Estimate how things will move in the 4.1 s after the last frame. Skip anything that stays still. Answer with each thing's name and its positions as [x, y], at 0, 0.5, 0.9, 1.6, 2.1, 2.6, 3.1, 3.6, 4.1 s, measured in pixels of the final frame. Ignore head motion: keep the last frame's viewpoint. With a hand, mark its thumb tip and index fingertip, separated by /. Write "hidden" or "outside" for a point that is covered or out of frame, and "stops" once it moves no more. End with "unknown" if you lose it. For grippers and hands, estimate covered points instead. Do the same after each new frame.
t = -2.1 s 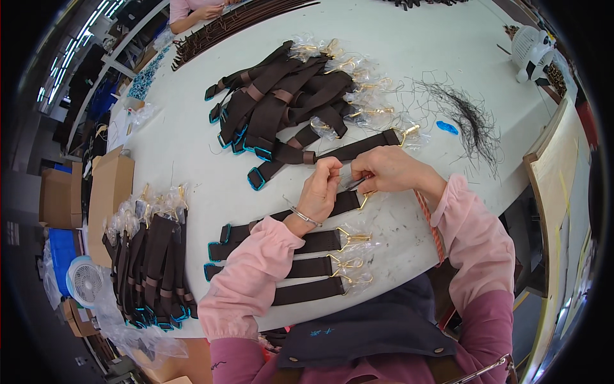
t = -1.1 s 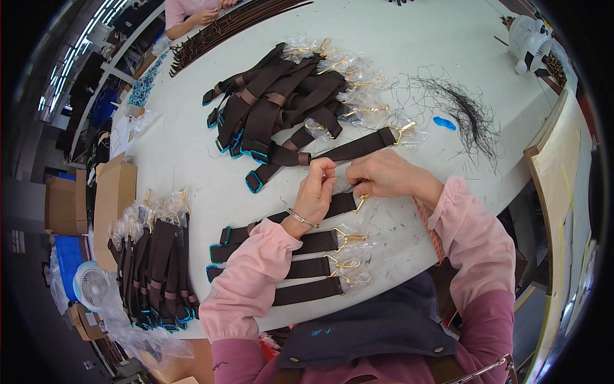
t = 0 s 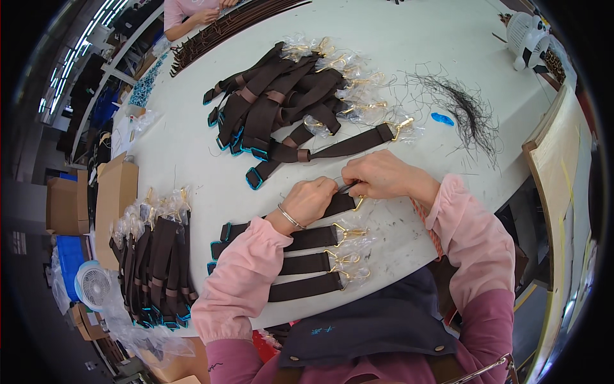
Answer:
metal thread snips: [351, 184] [350, 184] [385, 175] [350, 204] [405, 164] [390, 173] [388, 140] [385, 184] [373, 173]
brown strap with blue buckle and gold hook: [297, 213] [299, 214] [298, 208] [313, 235] stops
brown strap with blue buckle and gold hook: [333, 151] [333, 151] [333, 151] [333, 151] [324, 158] [319, 191] [320, 195] [318, 189] [307, 194]
left hand: [332, 192]/[333, 189] [331, 184]/[331, 180] [297, 220]/[288, 194] [259, 220]/[256, 211] [302, 171]/[305, 166] [316, 201]/[312, 186] [330, 204]/[323, 189] [357, 181]/[356, 171] [351, 169]/[353, 167]

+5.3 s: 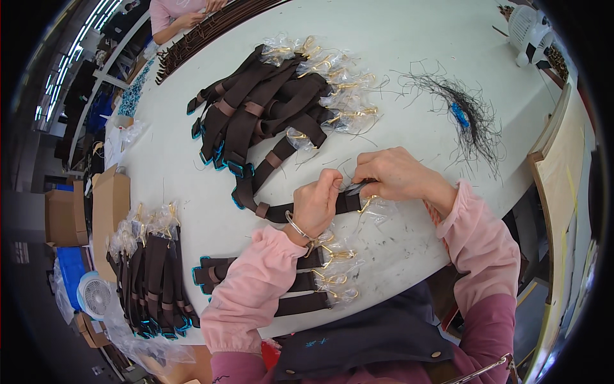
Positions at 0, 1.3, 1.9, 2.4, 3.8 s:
metal thread snips: [358, 186] [384, 197] [378, 200] [378, 199] [398, 170]
brown strap with blue buckle and gold hook: [292, 211] [309, 196] [313, 196] [324, 199] [314, 200]
left hand: [339, 181]/[337, 178] [352, 186]/[357, 173] [362, 185]/[364, 180] [369, 178]/[370, 166] [302, 208]/[302, 187]
right hand: [367, 193]/[367, 185] [389, 208]/[394, 194] [383, 208]/[390, 199] [384, 207]/[390, 202] [398, 177]/[404, 169]

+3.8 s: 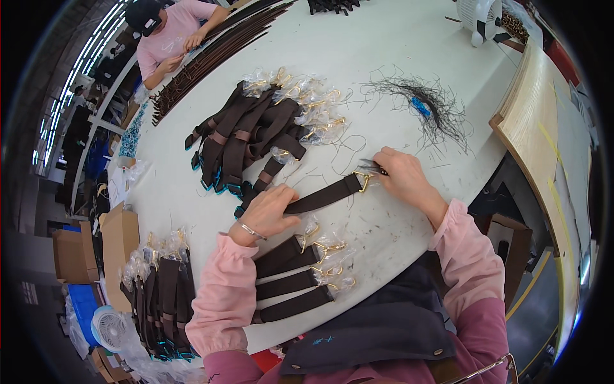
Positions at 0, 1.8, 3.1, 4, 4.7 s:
metal thread snips: [372, 167] [330, 174] [329, 187] [326, 189] [335, 206]
brown strap with blue buckle and gold hook: [302, 205] [271, 218] stops
left hand: [295, 217]/[292, 198] [315, 201]/[312, 198] [312, 194]/[312, 194] [312, 194]/[313, 193] [316, 186]/[319, 192]
right hand: [373, 173]/[377, 165] [334, 182]/[336, 170] [339, 188]/[339, 183] [335, 188]/[337, 184] [340, 214]/[347, 206]

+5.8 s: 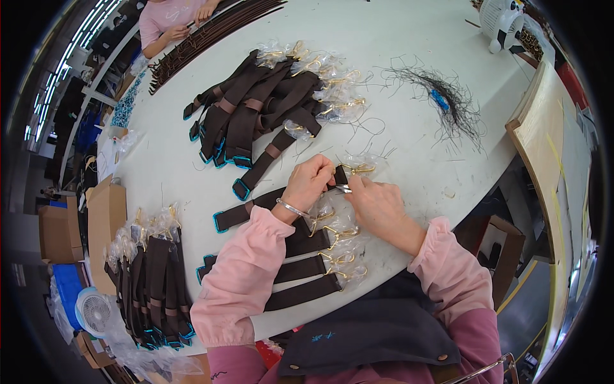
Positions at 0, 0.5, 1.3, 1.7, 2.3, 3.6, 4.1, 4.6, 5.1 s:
metal thread snips: [344, 188] [363, 169] [347, 182] [348, 180] [361, 162] [415, 105] [321, 166] [261, 202] [419, 97]
brown strap with blue buckle and gold hook: [275, 198] [298, 188] [278, 195] [278, 194] [291, 189] [256, 245] stops
brown strap with blue buckle and gold hook: [273, 150] [273, 150] [273, 150] [273, 150] [273, 150] [278, 147] [274, 147] [264, 138] [233, 113]
left hand: [330, 166]/[332, 174] [336, 146]/[339, 148] [338, 171]/[335, 172] [340, 171]/[338, 171] [323, 154]/[316, 140] [249, 194]/[245, 173] [234, 189]/[238, 178] [213, 164]/[213, 159] [166, 122]/[166, 112]
right hand: [350, 198]/[358, 190] [358, 165]/[361, 170] [354, 192]/[360, 184] [363, 186]/[357, 176] [360, 174]/[366, 156] [416, 110]/[415, 102] [317, 177]/[314, 152] [265, 208]/[255, 185] [414, 100]/[416, 86]

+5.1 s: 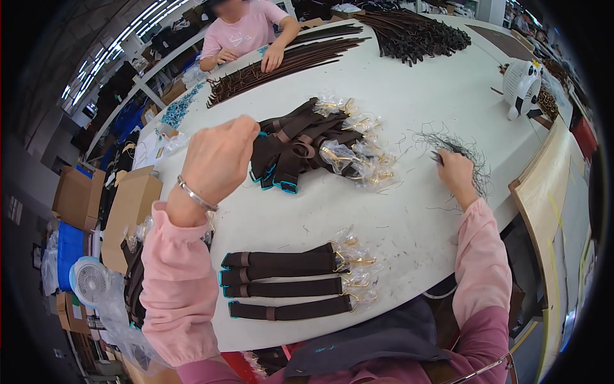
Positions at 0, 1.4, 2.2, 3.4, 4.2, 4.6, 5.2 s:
metal thread snips: [437, 158] [381, 198] [376, 223] [368, 209] [366, 211] [361, 221] [365, 216]
brown strap with blue buckle and gold hook: [301, 147] [310, 212] [306, 219] stops
left hand: [250, 137]/[251, 130] [302, 218]/[301, 204] [332, 226]/[334, 218] [354, 206]/[352, 206] stops
right hand: [434, 161]/[436, 149] [370, 210]/[369, 211] [381, 228]/[373, 213] [373, 215]/[369, 210] [371, 218]/[372, 210] [364, 229]/[368, 222] [363, 230]/[365, 225]

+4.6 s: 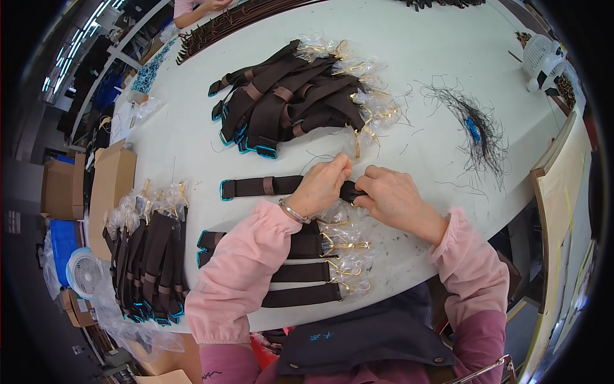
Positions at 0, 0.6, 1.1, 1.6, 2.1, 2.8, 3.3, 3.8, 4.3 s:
metal thread snips: [358, 191] [362, 186] [366, 182] [362, 181] [363, 181] [383, 176] [376, 204] [366, 184] hidden
left hand: [346, 170]/[344, 171] [348, 172]/[344, 169] [342, 179]/[343, 170] [340, 180]/[342, 175] [340, 179]/[344, 173] [346, 203]/[352, 189] [359, 185]/[361, 180] [364, 171]/[361, 174] [363, 169]/[362, 173]
right hand: [361, 202]/[366, 193] [359, 203]/[362, 197] [370, 190]/[374, 183] [365, 188]/[370, 181] [363, 188]/[369, 181] [388, 188]/[392, 175] [377, 215]/[386, 203] [372, 194]/[377, 184] [374, 189]/[371, 180]

